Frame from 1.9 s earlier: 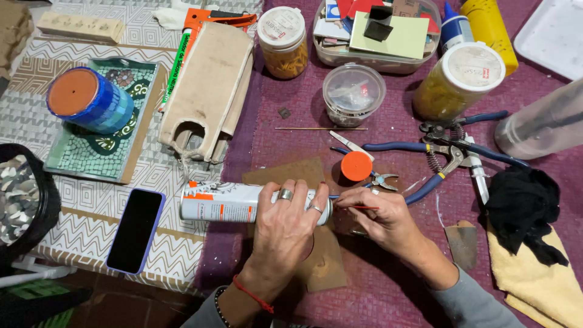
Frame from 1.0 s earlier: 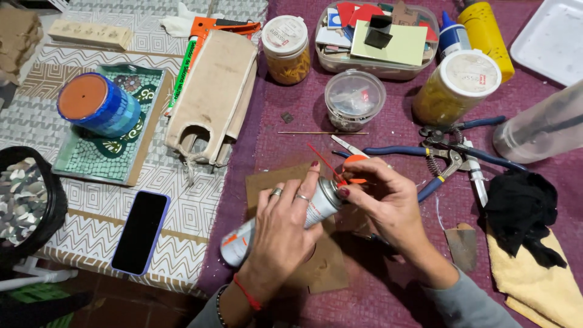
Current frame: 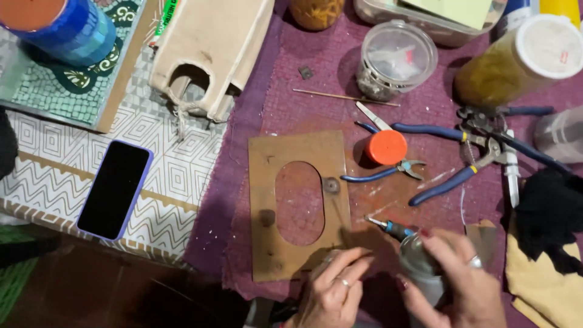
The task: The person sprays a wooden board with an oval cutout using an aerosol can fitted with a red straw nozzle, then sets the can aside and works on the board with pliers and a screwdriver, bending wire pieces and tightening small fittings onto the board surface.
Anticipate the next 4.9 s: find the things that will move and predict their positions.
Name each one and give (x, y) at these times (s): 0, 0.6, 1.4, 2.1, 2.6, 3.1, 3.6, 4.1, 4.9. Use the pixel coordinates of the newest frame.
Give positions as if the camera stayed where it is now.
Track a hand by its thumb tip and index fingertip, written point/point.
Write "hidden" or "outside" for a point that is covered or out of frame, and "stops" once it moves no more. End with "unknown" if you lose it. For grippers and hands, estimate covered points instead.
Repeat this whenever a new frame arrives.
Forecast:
aerosol spray can: (423, 273) (374, 254) (369, 251) stops
thin red straw nozzle: (392, 223) (346, 193) (342, 191) stops
left hand: (359, 278)/(375, 258) (337, 263)/(339, 256) (337, 260)/(340, 248) (337, 266)/(345, 245) (338, 265)/(344, 245) (338, 265)/(344, 243) (340, 271)/(344, 251) stops
right hand: (410, 287)/(424, 239) (361, 252)/(371, 204) (354, 250)/(367, 200) stops

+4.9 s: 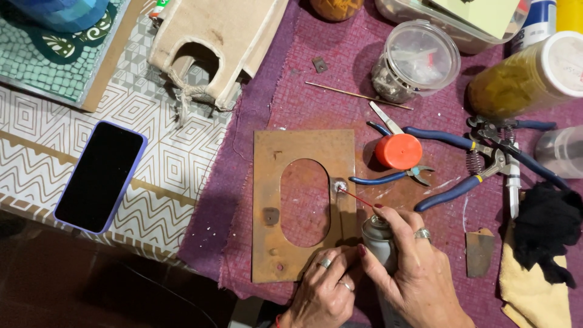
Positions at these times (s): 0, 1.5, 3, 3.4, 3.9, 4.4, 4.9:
aerosol spray can: (383, 264) (465, 296) (433, 310) (421, 287) (414, 278) (417, 283) (419, 285)
thin red straw nozzle: (358, 198) (451, 208) (343, 260) (330, 246) (328, 240) stops
wooden board with oval cutout: (304, 204) (317, 210) (300, 247) stops
left hand: (353, 279)/(362, 258) (343, 288)/(345, 258) (233, 214)/(248, 209) (228, 209)/(240, 210) (231, 207)/(243, 209) stops
right hand: (364, 260)/(382, 210) (449, 283)/(511, 232) (390, 310)/(360, 302) (377, 293)/(337, 275) (373, 281)/(334, 264) (370, 284)/(335, 265) (372, 287)/(337, 266)

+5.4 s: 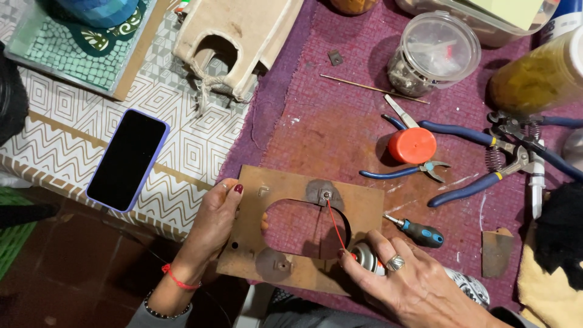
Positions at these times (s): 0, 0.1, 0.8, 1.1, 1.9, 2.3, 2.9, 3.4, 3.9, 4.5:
aerosol spray can: (419, 276) (420, 276) (411, 272) stops
thin red straw nozzle: (335, 225) (336, 225) (368, 195) stops
right hand: (378, 274)/(343, 251) (377, 275)/(342, 250) (402, 240)/(402, 192) (402, 235)/(400, 192) (397, 229)/(397, 191) (399, 233)/(397, 193) stops

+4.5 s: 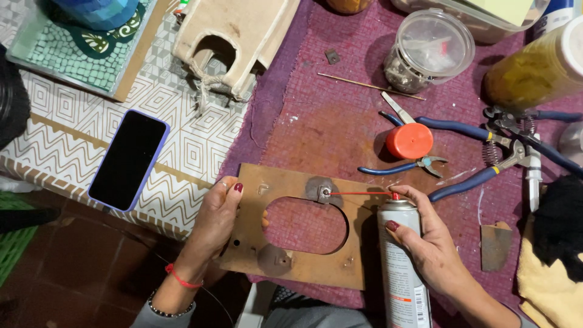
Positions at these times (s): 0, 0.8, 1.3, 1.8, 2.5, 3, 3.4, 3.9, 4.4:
aerosol spray can: (404, 266) (398, 264) (404, 268) (403, 269) (406, 263) (447, 259) (452, 270) (462, 233) (391, 164)
thin red straw nozzle: (362, 193) (357, 190) (362, 192) (360, 195) (365, 187) (423, 173) (413, 185) (389, 180) hidden
left hand: (241, 189)/(252, 189) (241, 189)/(254, 190) (240, 189)/(252, 189) (240, 189)/(253, 190) (240, 189)/(254, 187) (247, 173)/(236, 187) (244, 177)/(230, 189) (311, 152)/(329, 111) (375, 95)/(373, 90)
right hand: (396, 232)/(394, 189) (388, 227)/(388, 187) (393, 232)/(393, 190) (392, 233)/(391, 192) (397, 227)/(400, 178) (446, 249)/(500, 165) (446, 258)/(502, 168) (437, 259)/(514, 126) (365, 157)/(389, 57)

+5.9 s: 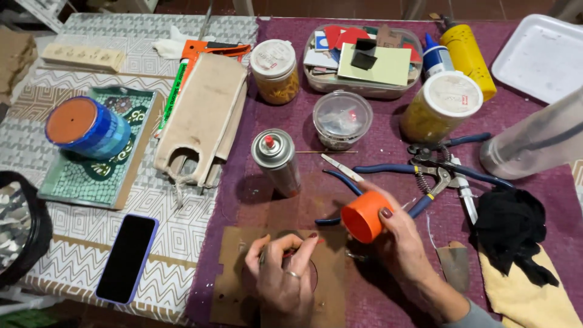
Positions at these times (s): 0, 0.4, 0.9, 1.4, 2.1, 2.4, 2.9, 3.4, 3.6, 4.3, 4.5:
thin red straw nozzle: hidden (354, 249) (366, 260) (365, 257) (363, 258) (363, 259) (358, 261) hidden hidden hidden hidden
orange plastic can cap: (366, 217) (368, 236) (379, 238) (374, 239) (372, 240) (372, 241) (377, 241) (377, 240) (377, 240) (371, 239) (368, 237)
left hand: (312, 253)/(316, 235) (343, 259)/(349, 242) (360, 277)/(371, 256) (357, 273)/(369, 256) (356, 272)/(372, 259) (356, 273)/(373, 259) (352, 272)/(362, 261) (349, 263)/(357, 247) (349, 262)/(356, 248) (348, 272)/(358, 265) (348, 270)/(352, 259)
right hand: (380, 214)/(360, 185) (380, 242)/(360, 201) (392, 240)/(358, 198) (390, 238)/(356, 211) (388, 240)/(354, 212) (390, 242)/(353, 212) (387, 251)/(359, 214) (379, 254)/(367, 214) (378, 255)/(371, 216) (384, 239)/(356, 210) (380, 228)/(353, 216)

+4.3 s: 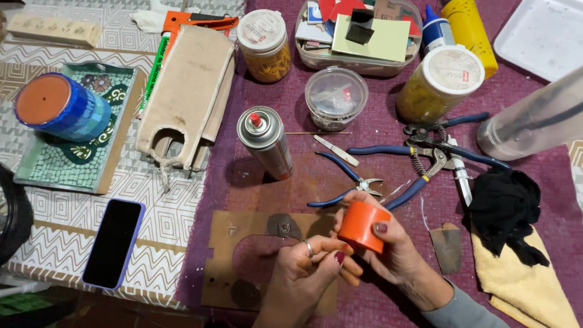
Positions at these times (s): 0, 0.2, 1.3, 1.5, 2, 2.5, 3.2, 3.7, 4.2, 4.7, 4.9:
thin red straw nozzle: hidden hidden hidden (376, 200) (371, 233) (374, 235) (368, 237) (350, 247) (348, 248) (344, 234) (279, 86)
orange plastic can cap: (364, 226) (362, 224) (347, 254) (324, 232) (320, 238) (317, 237) (316, 236) (317, 239) (318, 240) (286, 238) (206, 93)
left hand: (338, 261)/(349, 254) (337, 261)/(342, 249) (345, 261)/(331, 199) (324, 237)/(315, 200) (335, 252)/(320, 212) (334, 254)/(319, 216) (336, 255)/(317, 218) (337, 259)/(320, 220) (334, 261)/(321, 220) (299, 274)/(274, 206) (242, 115)/(148, 21)
right hand: (376, 228)/(349, 197) (373, 216)/(346, 203) (357, 247)/(358, 266) (381, 214)/(367, 197) (360, 243)/(352, 232) (358, 244)/(348, 235) (353, 246)/(344, 237) (351, 250)/(343, 237) (362, 257)/(346, 245) (354, 251)/(350, 197) (320, 161)/(348, 76)

